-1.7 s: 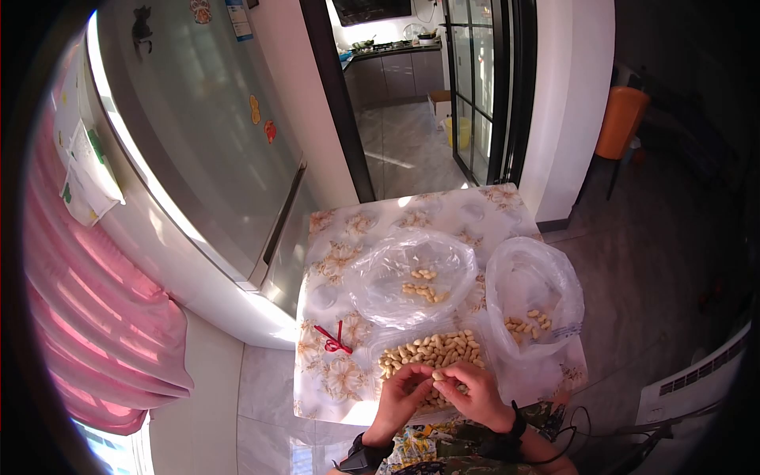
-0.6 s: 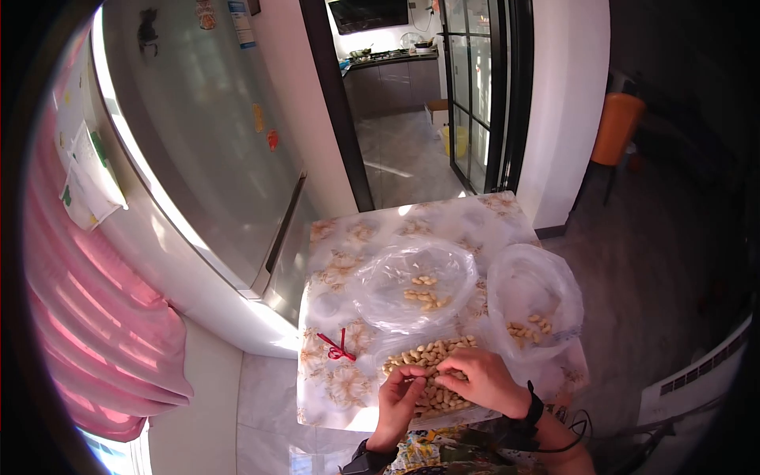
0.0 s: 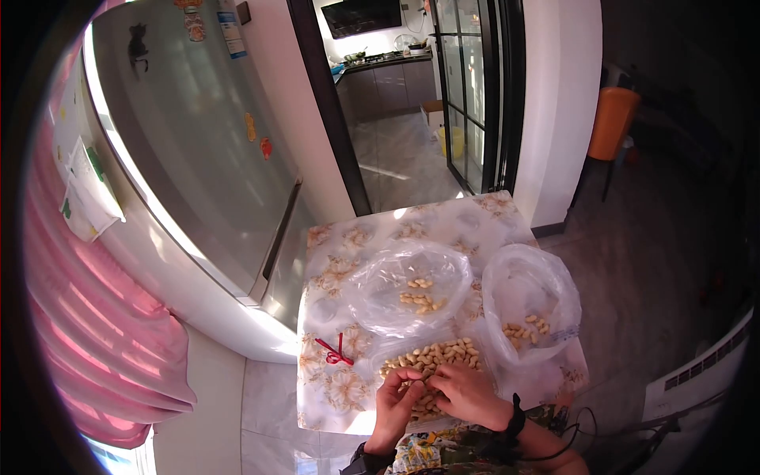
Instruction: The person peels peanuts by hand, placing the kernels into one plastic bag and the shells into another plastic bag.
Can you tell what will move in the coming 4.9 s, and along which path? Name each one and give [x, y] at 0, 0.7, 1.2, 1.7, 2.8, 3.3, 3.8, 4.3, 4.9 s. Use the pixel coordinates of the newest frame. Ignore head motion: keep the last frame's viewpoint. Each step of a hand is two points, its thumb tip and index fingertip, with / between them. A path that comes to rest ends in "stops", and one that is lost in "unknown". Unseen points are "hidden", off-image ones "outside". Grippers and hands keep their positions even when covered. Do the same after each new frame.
left hand: [420, 384]/[418, 374] [415, 382]/[412, 374] [417, 383]/[416, 375] [396, 375]/[422, 369] [427, 387]/[424, 368] [421, 382]/[427, 373] [422, 382]/[426, 383] [428, 387]/[427, 379] [418, 380]/[424, 382]
right hand: [437, 397]/[436, 388] [419, 410]/[417, 382] [425, 404]/[425, 393] [413, 391]/[417, 382] [423, 404]/[409, 373] [431, 390]/[432, 380] [433, 390]/[434, 381] [437, 384]/[445, 380] [436, 387]/[446, 382]

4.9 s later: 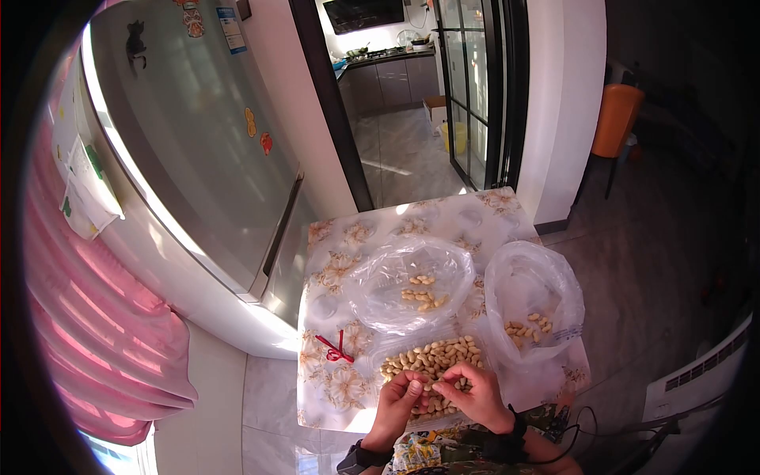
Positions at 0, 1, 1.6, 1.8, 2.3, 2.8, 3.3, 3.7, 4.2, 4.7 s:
peanut in shell: [429, 385] [441, 374] [423, 308] [414, 303] [391, 292] stops
peanut in shell: hidden hidden hidden hidden [420, 383] [429, 386] [429, 390] [433, 389] [486, 352] hidden
right hand: [436, 386]/[447, 381] [443, 380]/[445, 372] [434, 318]/[433, 312] [425, 337]/[425, 326] [429, 389]/[433, 381] [432, 392]/[435, 382] [434, 391]/[440, 384] [434, 392]/[439, 385] [486, 358]/[495, 351] [475, 364]/[478, 353]

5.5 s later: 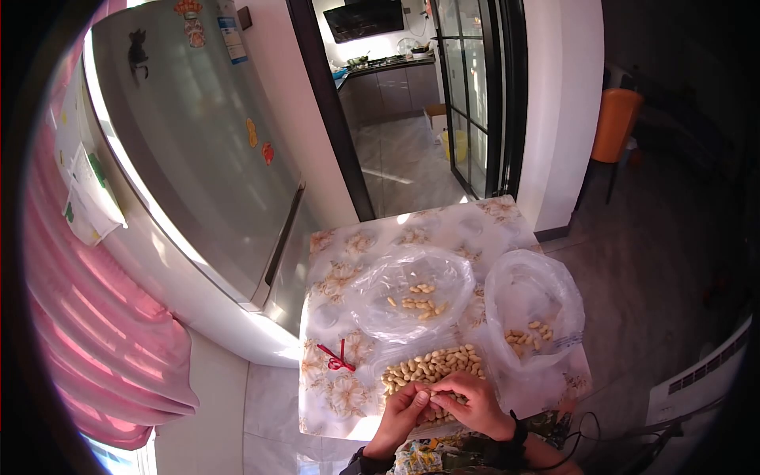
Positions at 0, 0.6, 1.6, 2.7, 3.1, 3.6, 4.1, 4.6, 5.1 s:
peanut in shell: [429, 392] [431, 391] [438, 392] [433, 399] [433, 400] [435, 313] hidden hidden hidden
peanut in shell: hidden hidden hidden hidden hidden hidden [419, 393] [436, 397] [436, 397]
left hand: [425, 390]/[433, 393] [427, 393]/[430, 393] [433, 397]/[434, 391] [434, 403]/[433, 397] [432, 401]/[432, 395] [427, 396]/[431, 389] [419, 391]/[422, 379] [436, 400]/[435, 382] [436, 401]/[436, 392]
right hand: [437, 396]/[433, 386] [436, 396]/[436, 387] [437, 397]/[447, 393] [435, 402]/[440, 394] [437, 401]/[439, 394] [436, 323]/[439, 306] [427, 409]/[426, 398] [442, 398]/[447, 392] [441, 398]/[445, 394]

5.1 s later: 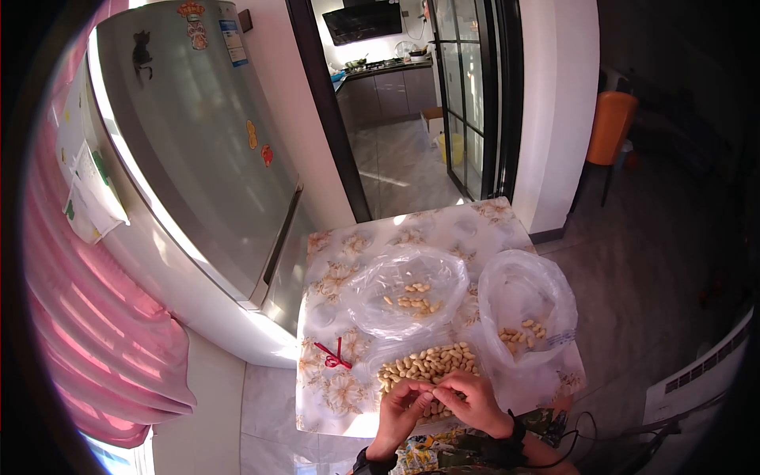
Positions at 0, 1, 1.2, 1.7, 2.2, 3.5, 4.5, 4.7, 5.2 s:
left hand: [431, 396]/[430, 388] [426, 392]/[426, 390] [427, 392]/[427, 387] [430, 394]/[429, 388] [430, 393]/[429, 387] [431, 395]/[431, 389] [420, 389]/[419, 384] [421, 389]/[420, 383] [403, 377]/[426, 371]
right hand: [435, 392]/[439, 389] [433, 398]/[437, 388] [436, 395]/[437, 385] [439, 392]/[439, 383] [437, 391]/[442, 384] [422, 361]/[419, 340] [428, 409]/[430, 396] [425, 413]/[433, 399] [419, 388]/[437, 383]

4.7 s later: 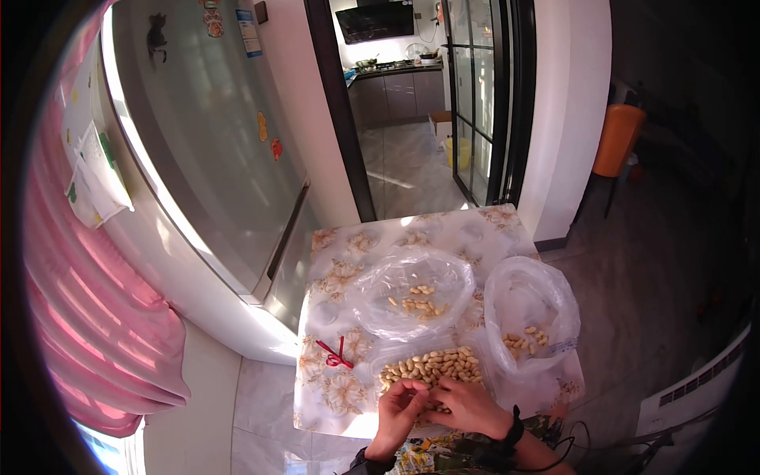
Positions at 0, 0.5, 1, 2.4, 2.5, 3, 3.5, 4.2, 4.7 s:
left hand: [425, 391]/[424, 386] [408, 378]/[431, 374] [404, 382]/[416, 374] [430, 388]/[434, 382] stops
right hand: [427, 416]/[436, 402] [424, 390]/[442, 386] [421, 397]/[427, 388] [438, 393]/[443, 387] stops

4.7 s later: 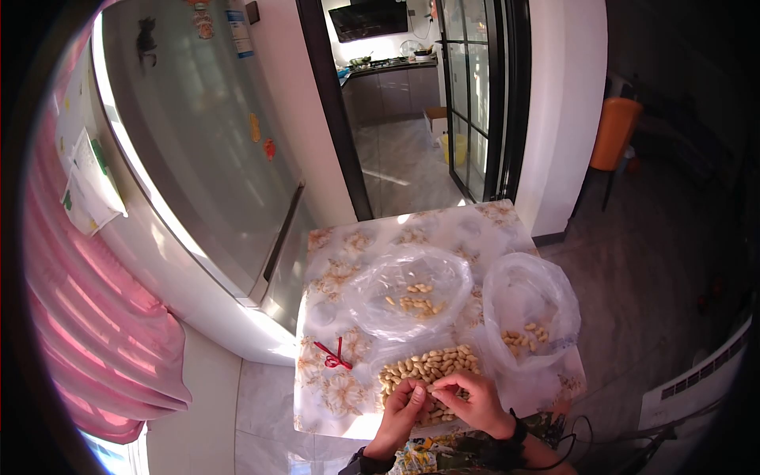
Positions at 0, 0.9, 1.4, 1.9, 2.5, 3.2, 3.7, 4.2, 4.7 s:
peanut in shell: hidden hidden [421, 392] [435, 391] [436, 398] [437, 393] [537, 329] hidden hidden
right hand: [435, 393]/[439, 385] [423, 349]/[421, 329] [435, 403]/[429, 391] [441, 395]/[443, 386] [437, 401]/[446, 395] [443, 397]/[444, 392] [540, 337]/[543, 331] [451, 384]/[447, 376] [438, 398]/[432, 386]

